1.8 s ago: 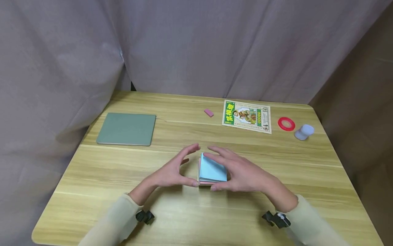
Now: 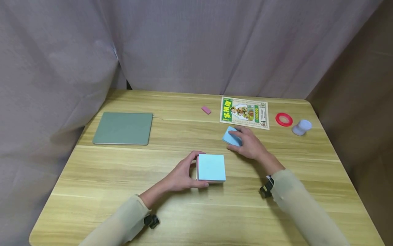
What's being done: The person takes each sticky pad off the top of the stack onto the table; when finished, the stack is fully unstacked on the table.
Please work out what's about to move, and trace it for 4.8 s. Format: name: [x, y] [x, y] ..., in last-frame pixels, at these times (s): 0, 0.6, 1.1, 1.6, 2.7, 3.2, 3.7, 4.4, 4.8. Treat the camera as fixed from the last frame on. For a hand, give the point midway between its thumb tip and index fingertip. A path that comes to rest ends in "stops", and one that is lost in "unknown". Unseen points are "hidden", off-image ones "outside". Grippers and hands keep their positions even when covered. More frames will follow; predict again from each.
blue sticky pad: [212, 167] [212, 167] [211, 168] [249, 140] [262, 144] stops
pink sticky pad: hidden hidden hidden [211, 168] [211, 168] [211, 169] [215, 158] [206, 131] [206, 131]
right hand: [234, 138] [213, 164] [211, 171] [249, 141] [227, 155] [212, 172] [216, 160] [210, 132] [211, 132]

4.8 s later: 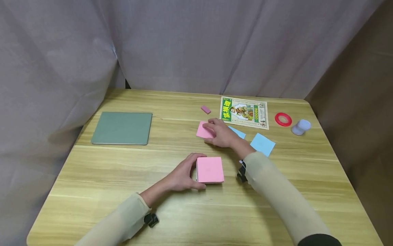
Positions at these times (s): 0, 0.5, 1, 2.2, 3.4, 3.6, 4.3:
pink sticky pad: [210, 169] [210, 169] [213, 169] [283, 152] [286, 153] stops
pink sticky pad: hidden hidden [204, 170] [204, 170] [214, 170] [234, 164] [248, 166]
right hand: [210, 132] [208, 165] [214, 171] [282, 152] [216, 171] [234, 166] [249, 168]

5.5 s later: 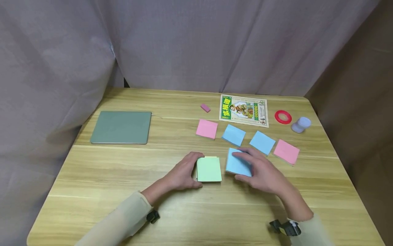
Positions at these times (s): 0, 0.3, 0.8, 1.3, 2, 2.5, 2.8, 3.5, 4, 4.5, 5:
blue sticky pad: [238, 163] [278, 167] [281, 172] stops
green sticky pad: [209, 169] [209, 169] [209, 169] [209, 169] [218, 164] [230, 198] stops
yellow sticky pad: hidden hidden hidden hidden [206, 166] [206, 166] [206, 166] [205, 167] [231, 169] [258, 198] [255, 199]
right hand: [240, 165] [278, 170] [282, 174] [241, 167] [221, 169] [235, 204] [233, 201] [209, 170] [232, 173] [260, 200] [256, 193]

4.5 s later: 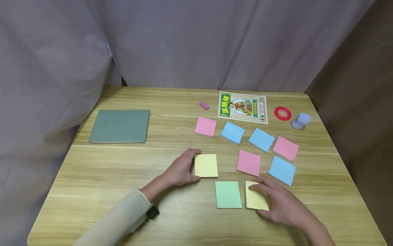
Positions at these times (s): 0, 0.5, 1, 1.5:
yellow sticky pad: [206, 165] [206, 165] [205, 166] [222, 163]
right hand: [259, 198] [255, 190] [212, 169] [228, 166]

